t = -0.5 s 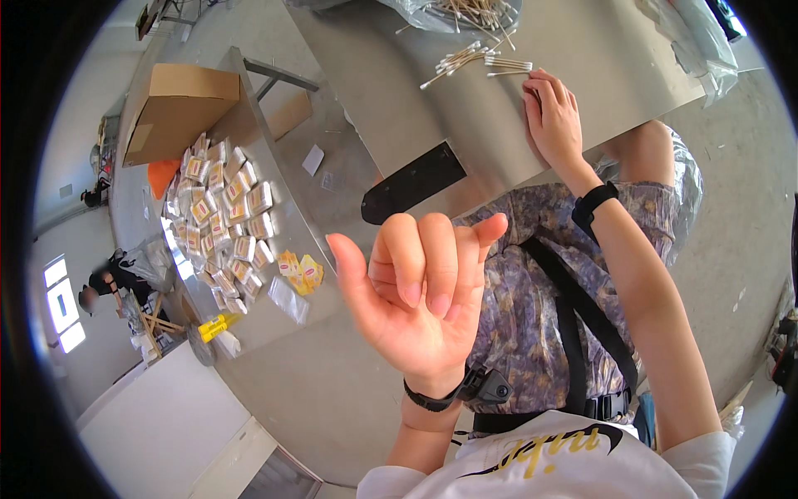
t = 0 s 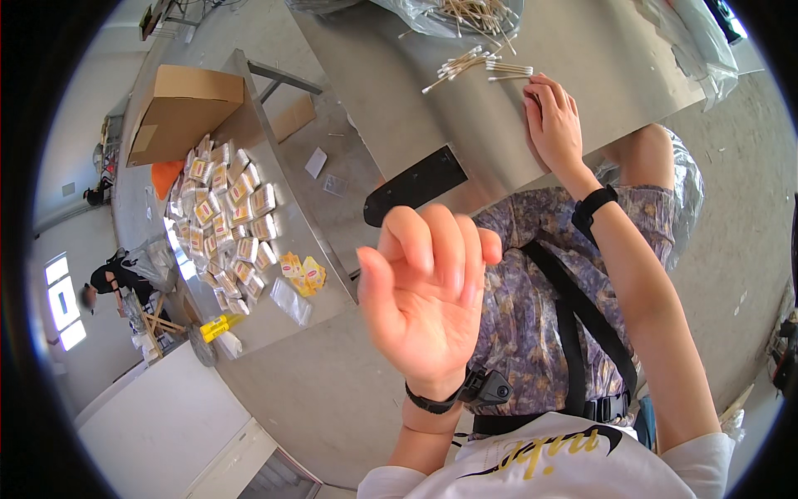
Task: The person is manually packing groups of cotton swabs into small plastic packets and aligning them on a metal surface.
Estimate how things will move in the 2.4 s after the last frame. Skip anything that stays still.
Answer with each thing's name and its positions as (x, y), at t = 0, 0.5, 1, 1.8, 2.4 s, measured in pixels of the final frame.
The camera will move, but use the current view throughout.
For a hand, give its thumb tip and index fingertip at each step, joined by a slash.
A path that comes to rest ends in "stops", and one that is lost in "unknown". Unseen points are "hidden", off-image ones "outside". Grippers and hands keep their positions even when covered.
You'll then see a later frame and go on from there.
left hand: (355, 250)/(416, 293) (576, 362)/(593, 335) (637, 404)/(615, 391) outside (273, 284)/(264, 273)

